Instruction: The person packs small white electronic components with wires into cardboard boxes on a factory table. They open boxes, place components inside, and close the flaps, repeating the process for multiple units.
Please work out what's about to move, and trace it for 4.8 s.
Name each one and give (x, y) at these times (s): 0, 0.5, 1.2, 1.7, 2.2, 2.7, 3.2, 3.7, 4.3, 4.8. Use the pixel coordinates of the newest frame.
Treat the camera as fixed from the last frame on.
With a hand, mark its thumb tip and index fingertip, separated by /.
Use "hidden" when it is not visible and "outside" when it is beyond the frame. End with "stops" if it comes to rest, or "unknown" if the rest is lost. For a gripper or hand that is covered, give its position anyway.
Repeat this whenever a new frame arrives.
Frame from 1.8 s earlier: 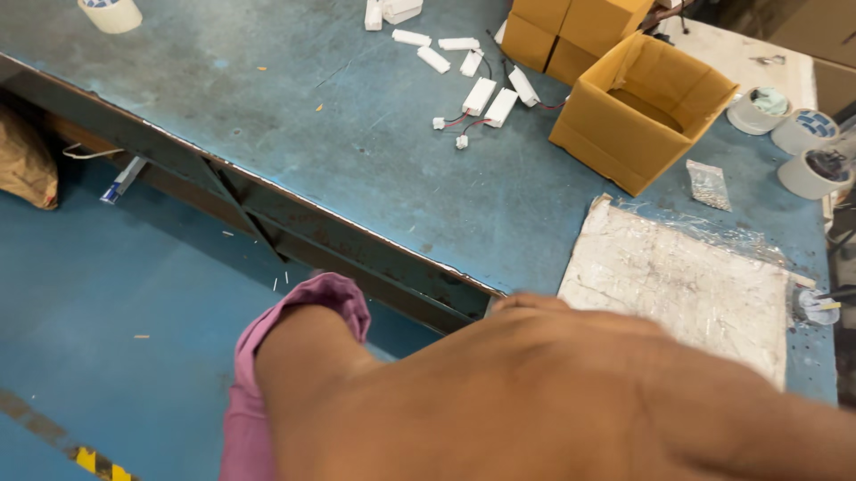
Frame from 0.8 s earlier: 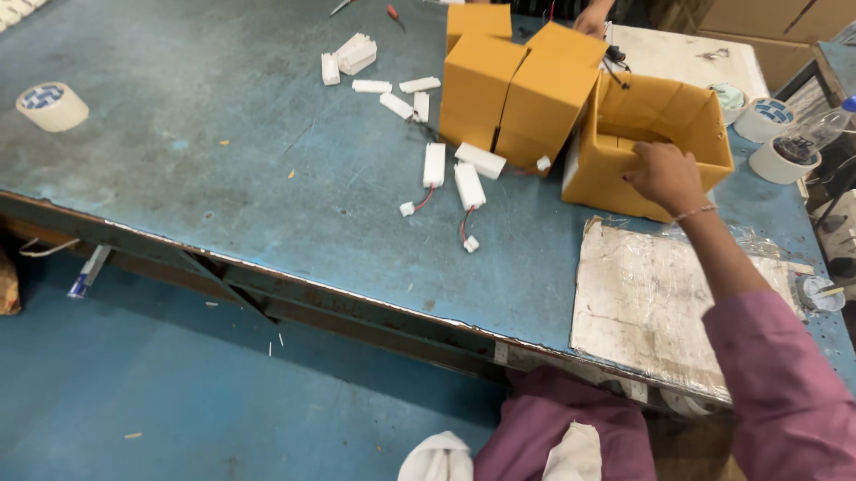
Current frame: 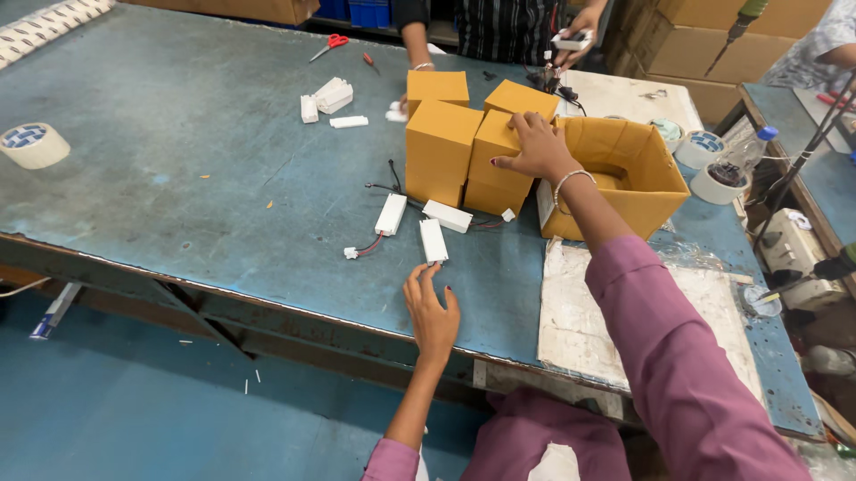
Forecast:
small brown cardboard box: (503, 150) (529, 193) (643, 323) (629, 347) (636, 345) (635, 344) (615, 340) (613, 329) (621, 342) (622, 340)
left hand: (447, 292)/(436, 270) (439, 289)/(438, 278) (613, 341)/(613, 290) (582, 349)/(598, 310) (576, 333)/(600, 310) (568, 332)/(603, 316) (576, 341)/(562, 300) (592, 280)/(573, 276) (604, 326)/(587, 269) (570, 328)/(562, 293)
right hand: (486, 165)/(506, 117) (512, 204)/(541, 147) (602, 289)/(619, 257) (632, 308)/(628, 299) (636, 334)/(642, 310) (619, 346)/(634, 314) (596, 334)/(613, 305) (611, 336)/(623, 304) (660, 336)/(643, 339) (630, 370)/(632, 348)

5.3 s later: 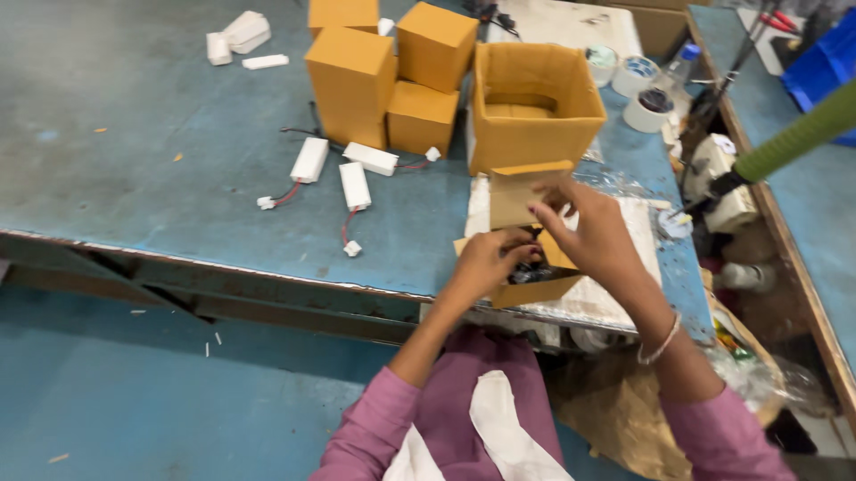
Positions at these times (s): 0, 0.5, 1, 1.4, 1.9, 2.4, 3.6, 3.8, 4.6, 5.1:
small brown cardboard box: (530, 257) (542, 227) (530, 256) stops
white electronic component with wires: (354, 186) (350, 178) (419, 153) (690, 198) (620, 274) (589, 301) (578, 302) (577, 302) (576, 303) (578, 309)
left hand: (532, 248)/(535, 239) (538, 263)/(538, 243) (540, 251)/(536, 242) (531, 248)/(536, 245) (529, 245)/(535, 237) (530, 252)/(538, 242) (537, 262)/(541, 251) (537, 265)/(540, 255) (531, 264)/(530, 256) (528, 265)/(527, 257)
right hand: (526, 214)/(531, 197) (336, 201)/(341, 184) (430, 150)/(421, 136) (709, 149)/(692, 162) (647, 174)/(612, 188) (571, 238)/(560, 223) (563, 260)/(554, 246) (561, 264)/(552, 249) (552, 261)/(552, 251) (548, 264)/(550, 258)

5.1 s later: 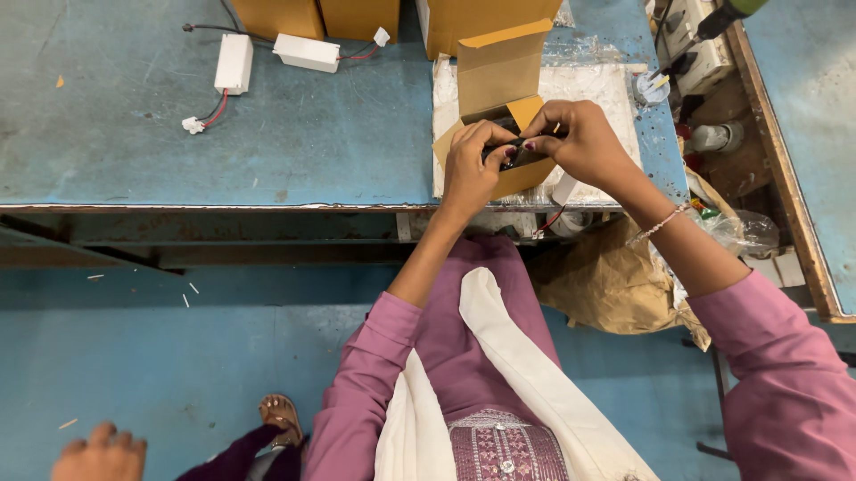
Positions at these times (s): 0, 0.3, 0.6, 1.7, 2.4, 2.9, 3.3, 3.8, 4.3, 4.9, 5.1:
white electronic component with wires: (566, 187) (566, 187) (574, 182) (576, 175) (630, 120) (544, 82) (546, 82) (530, 99) (538, 127) (517, 154) (511, 152)
left hand: (510, 149)/(508, 140) (512, 151)/(509, 142) (517, 150)/(512, 143) (508, 135)/(504, 133) (546, 56)/(560, 71) (525, 121)/(540, 94) (516, 144)/(531, 148) (495, 130)/(532, 129) (486, 108)/(521, 97) (493, 134)/(492, 90) (495, 162)/(504, 99)
right hand: (530, 145)/(532, 138) (534, 147)/(535, 139) (538, 145)/(535, 136) (552, 162)/(573, 107) (602, 146)/(636, 95) (527, 102)/(564, 47) (536, 95)/(557, 71) (526, 110)/(527, 75) (525, 105)/(539, 90) (485, 118)/(496, 104) (495, 114)/(504, 108)

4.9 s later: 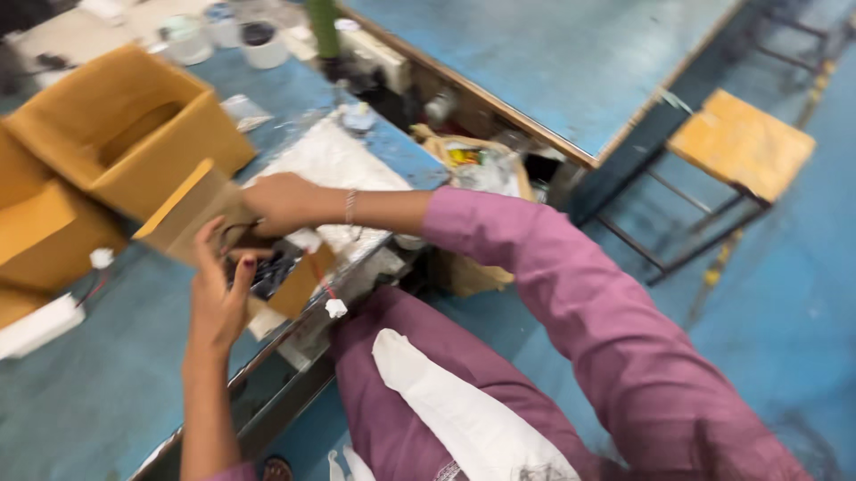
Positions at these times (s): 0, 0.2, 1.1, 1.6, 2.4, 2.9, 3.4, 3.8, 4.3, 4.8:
small brown cardboard box: (254, 261) (263, 256) (276, 255) (275, 252) (276, 256) (280, 245) (282, 246) (276, 245) (266, 254) (260, 254)
white electronic component with wires: (301, 240) (302, 240) (287, 234) (293, 236) (291, 242) (298, 242) (304, 241) (279, 257) stops
left hand: (253, 252)/(226, 220) (281, 266)/(239, 220) (306, 254)/(278, 234) (296, 252)/(276, 229) (290, 230)/(279, 225) (308, 213)/(292, 212) (317, 232)/(298, 216) (284, 266)/(212, 240) (315, 282)/(278, 245) (317, 273)/(281, 248)
right hand: (248, 239)/(248, 220) (256, 227)/(261, 216) (316, 232)/(294, 220) (315, 228)/(310, 220) (303, 224)/(286, 211) (306, 158)/(295, 161) (284, 203)/(267, 197) (286, 222)/(274, 202) (288, 230)/(281, 206) (293, 237)/(280, 187)

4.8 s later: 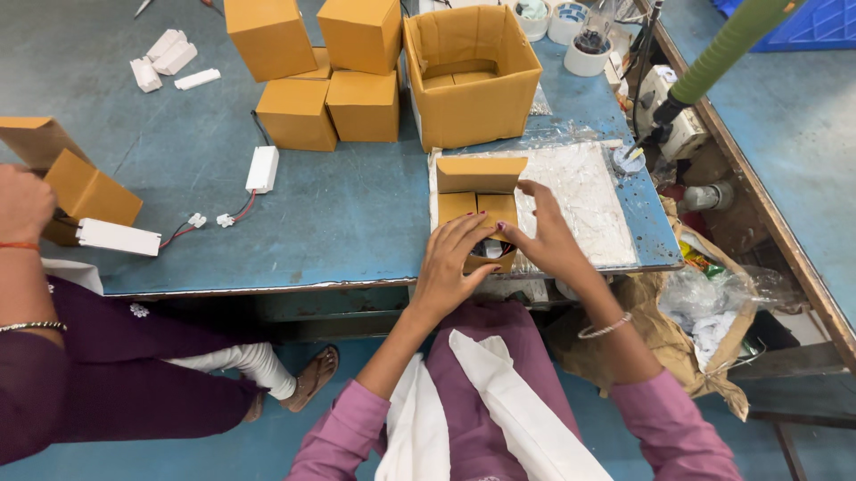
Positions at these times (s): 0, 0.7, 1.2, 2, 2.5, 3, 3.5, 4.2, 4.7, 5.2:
white electronic component with wires: (492, 249) (492, 249) (490, 229) (493, 226) (492, 224) (489, 211) (479, 202) (481, 198) (480, 204) (463, 209)
left hand: (496, 268)/(488, 229) (493, 229)/(475, 178) (484, 230)/(471, 209) (481, 236)/(479, 205) (480, 235)/(478, 207) (488, 235)/(476, 190) (480, 222)/(459, 177) (432, 219)/(447, 201) (459, 226)/(468, 212) (439, 195)/(409, 176)
right hand: (500, 227)/(520, 182) (528, 222)/(522, 215) (504, 244)/(503, 243) (506, 230)/(494, 206) (503, 222)/(503, 204) (495, 212)/(498, 188) (488, 205)/(484, 184) (494, 207)/(494, 182) (486, 212)/(485, 187) (494, 212)/(470, 207)

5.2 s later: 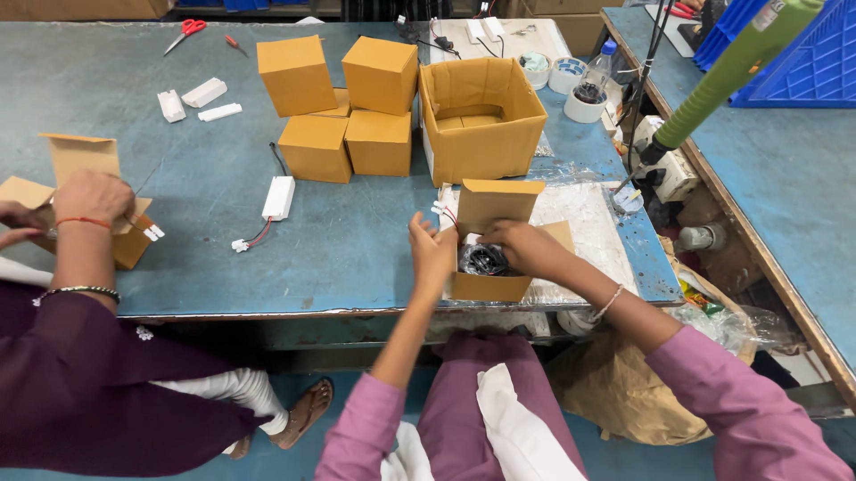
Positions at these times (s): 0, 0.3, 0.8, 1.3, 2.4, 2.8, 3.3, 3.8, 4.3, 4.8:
small brown cardboard box: (492, 254) (493, 253) (496, 256) (478, 254) (485, 264) (474, 265) (489, 263) (496, 259) (297, 199) (203, 158)
white electronic component with wires: (479, 240) (491, 244) (510, 248) hidden hidden hidden hidden hidden hidden hidden
left hand: (452, 227)/(424, 208) (451, 211)/(441, 200) (510, 250)/(504, 239) (486, 236)/(485, 238) (487, 276)/(481, 253) (450, 278)/(445, 264) (463, 292)/(458, 275) (486, 286)/(485, 250) (320, 224)/(292, 206) (221, 138)/(184, 125)
right hand: (505, 246)/(481, 240) (499, 231)/(489, 223) (565, 228)/(557, 212) (508, 230)/(508, 221) (498, 268)/(507, 223) (495, 283)/(505, 258) (516, 277)/(520, 271) (528, 266)/(521, 254) (496, 245)/(496, 243) (498, 245)/(499, 244)

